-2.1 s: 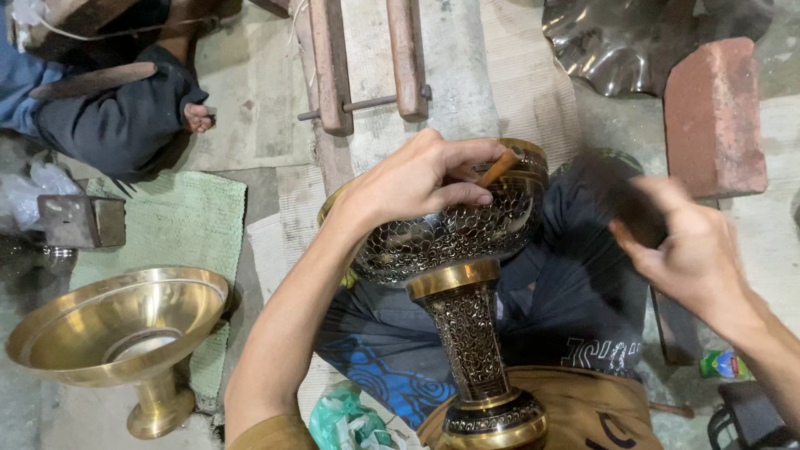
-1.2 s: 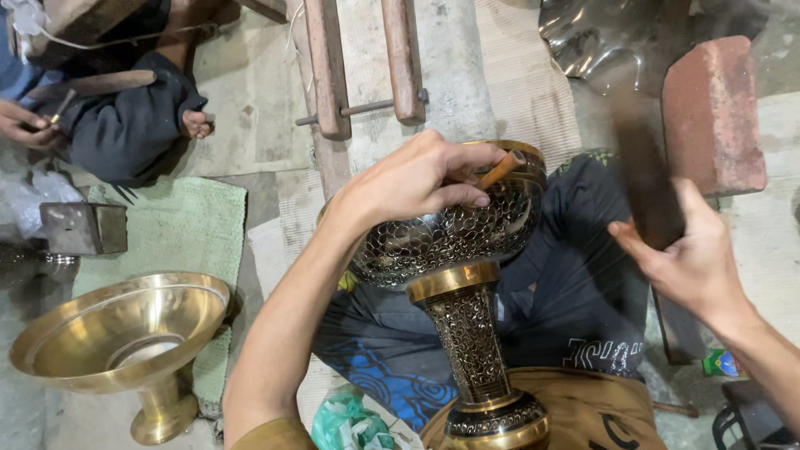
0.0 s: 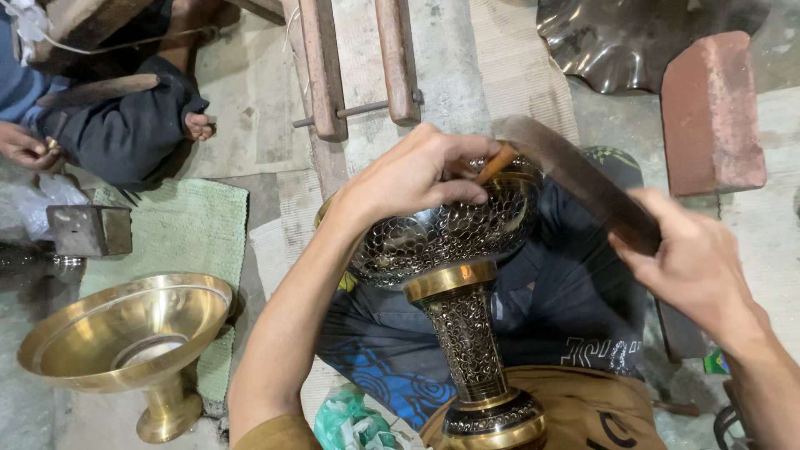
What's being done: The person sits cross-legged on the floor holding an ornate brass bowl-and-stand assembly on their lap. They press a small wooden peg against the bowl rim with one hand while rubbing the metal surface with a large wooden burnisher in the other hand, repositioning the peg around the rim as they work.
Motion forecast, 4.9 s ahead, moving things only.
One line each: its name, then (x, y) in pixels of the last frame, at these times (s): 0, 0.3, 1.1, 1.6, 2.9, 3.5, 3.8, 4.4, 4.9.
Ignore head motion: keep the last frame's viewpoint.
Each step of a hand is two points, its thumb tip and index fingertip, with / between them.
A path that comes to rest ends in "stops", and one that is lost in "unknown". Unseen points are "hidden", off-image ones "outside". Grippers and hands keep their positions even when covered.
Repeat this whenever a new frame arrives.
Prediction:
left hand: (486, 199)/(506, 149) (486, 192)/(506, 140) (487, 194)/(507, 151) (485, 196)/(507, 149) (486, 192)/(512, 145) (442, 177)/(416, 144) (443, 175)/(416, 143) (440, 179)/(415, 151) (443, 177)/(421, 153)
right hand: (616, 244)/(623, 204) (599, 248)/(606, 196) (621, 225)/(639, 172) (622, 239)/(628, 185) (628, 227)/(643, 179) (614, 223)/(604, 159) (646, 188)/(615, 123) (614, 130)/(559, 58) (630, 129)/(567, 60)

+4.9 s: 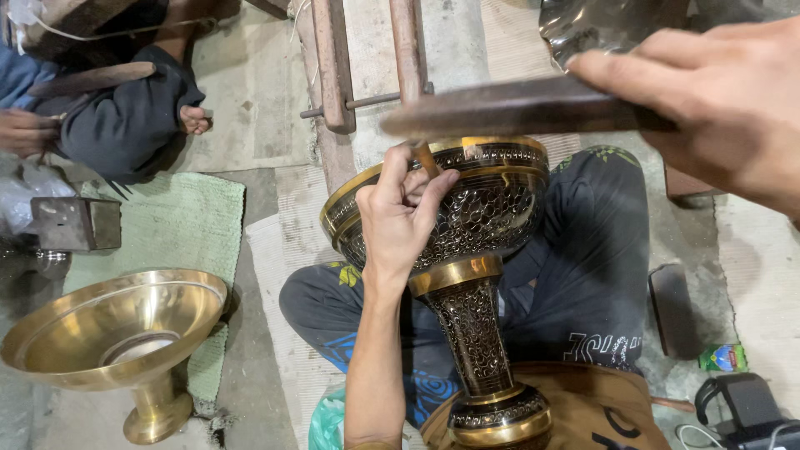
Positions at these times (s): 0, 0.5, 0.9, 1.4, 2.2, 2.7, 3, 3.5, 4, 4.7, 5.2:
left hand: (448, 172)/(427, 148) (446, 172)/(424, 140) (443, 174)/(428, 143) (446, 171)/(432, 143) (441, 173)/(419, 158) (461, 192)/(445, 146) (461, 192)/(443, 150) (468, 193)/(440, 166) (463, 197)/(446, 148) (463, 194)/(448, 154) (462, 188)/(451, 137)
right hand: (636, 127)/(577, 56) (635, 112)/(585, 43) (635, 110)/(588, 41) (647, 121)/(593, 57) (639, 110)/(578, 49) (650, 195)/(619, 128) (672, 164)/(636, 94) (680, 182)/(631, 101) (670, 150)/(645, 79) (684, 151)/(641, 91) (675, 154)/(637, 85)

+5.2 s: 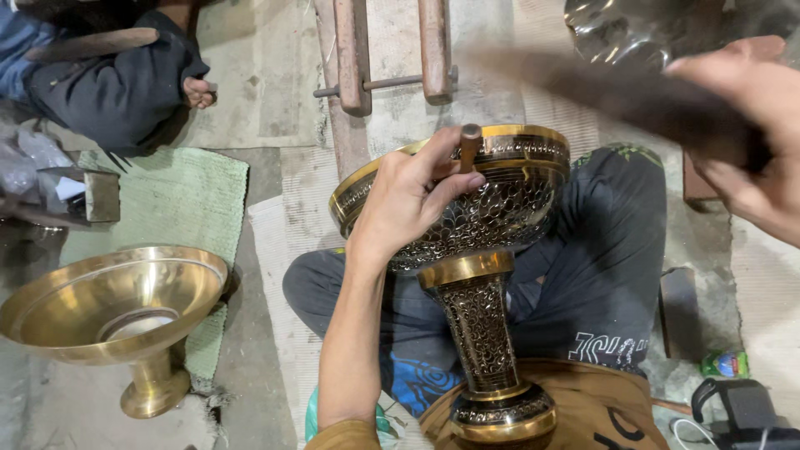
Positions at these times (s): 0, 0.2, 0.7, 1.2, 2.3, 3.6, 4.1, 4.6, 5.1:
left hand: (476, 179)/(469, 124) (470, 168)/(458, 123) (480, 167)/(463, 129) (474, 172)/(478, 126) (469, 178)/(475, 135) (474, 178)/(484, 136) (473, 171)/(483, 125) (485, 172)/(499, 125) (479, 213)/(492, 176)
right hand: (701, 155)/(670, 79) (698, 177)/(659, 105) (692, 134)/(652, 63) (666, 223)/(644, 157) (672, 217)/(643, 163) (660, 196)/(692, 131) (672, 227)/(648, 165) (675, 212)/(661, 166) (639, 262)/(642, 202)

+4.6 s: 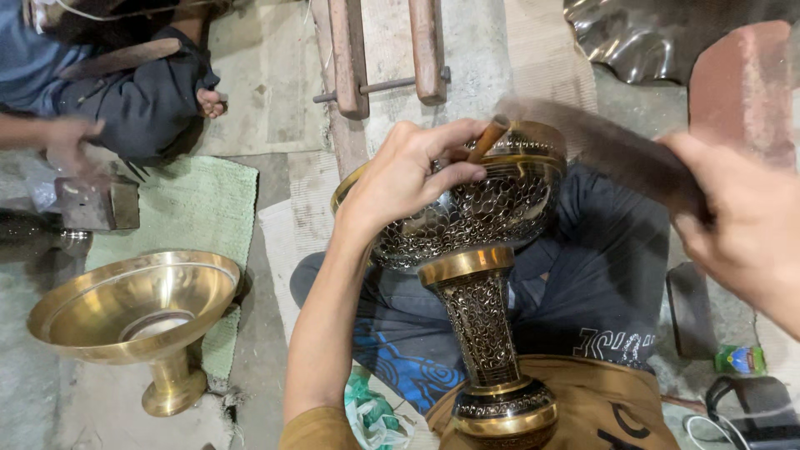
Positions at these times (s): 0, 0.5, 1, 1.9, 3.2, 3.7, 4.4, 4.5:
left hand: (484, 171)/(496, 123) (480, 211)/(491, 174) (486, 210)/(493, 183) (484, 217)/(469, 196) (489, 207)/(491, 181) (491, 207)/(498, 166) (472, 200)/(476, 157) (474, 202)/(478, 157)
right hand: (681, 205)/(664, 159) (646, 257)/(648, 197) (675, 237)/(681, 179) (691, 232)/(671, 163) (680, 219)/(647, 162) (677, 212)/(668, 154) (685, 215)/(661, 160) (683, 200)/(671, 132)

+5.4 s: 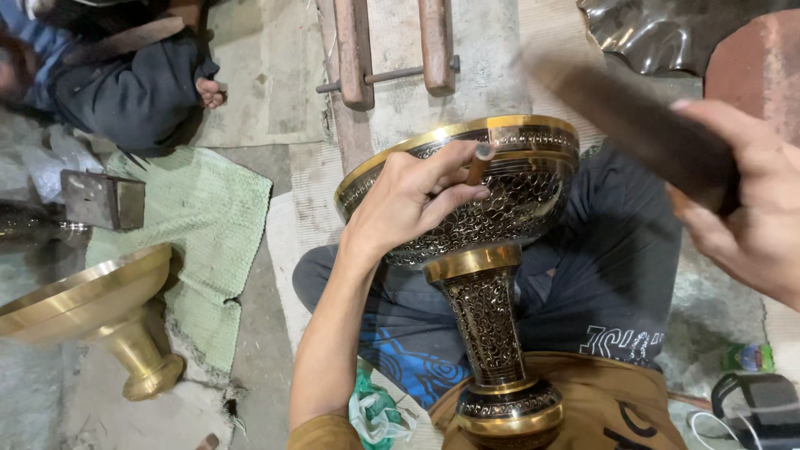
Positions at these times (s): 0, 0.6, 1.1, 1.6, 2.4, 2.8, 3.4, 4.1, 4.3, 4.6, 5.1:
left hand: (479, 193)/(478, 147) (481, 190)/(481, 144) (483, 186)/(486, 147) (467, 168)/(463, 124) (469, 179)/(468, 136) (464, 174)/(459, 139) (463, 170)/(453, 149) (463, 168)/(458, 135) (460, 168)/(459, 131) (456, 169)/(459, 125) (449, 161)/(437, 126)
right hand: (670, 182)/(682, 104) (671, 169)/(689, 100) (685, 190)/(657, 118) (701, 193)/(674, 128) (715, 181)/(670, 114) (678, 168)/(645, 85) (703, 150)/(646, 76) (700, 149)/(652, 73) (697, 150)/(660, 72) (715, 157)/(663, 79) (650, 177)/(626, 105)

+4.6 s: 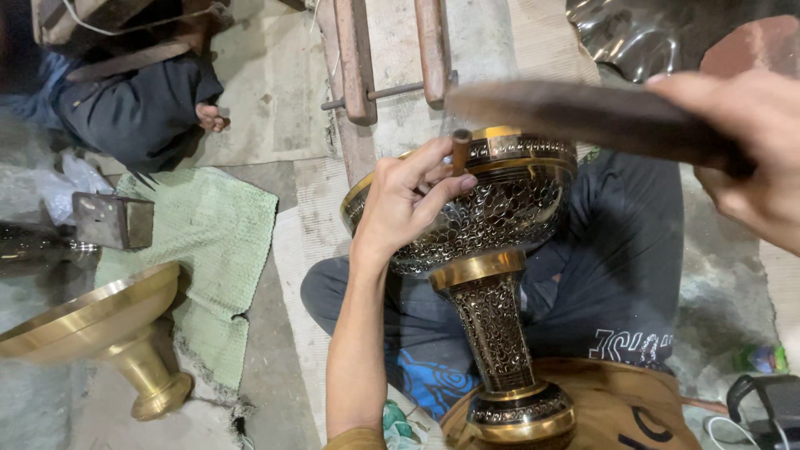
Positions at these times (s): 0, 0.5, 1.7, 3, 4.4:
left hand: (459, 180)/(460, 137) (451, 172)/(439, 139) (440, 172)/(430, 153) (443, 170)/(436, 145) (473, 171)/(462, 125)
right hand: (712, 159)/(656, 86) (649, 182)/(621, 113) (626, 118)/(573, 44) (647, 131)/(591, 57) (650, 210)/(628, 149)

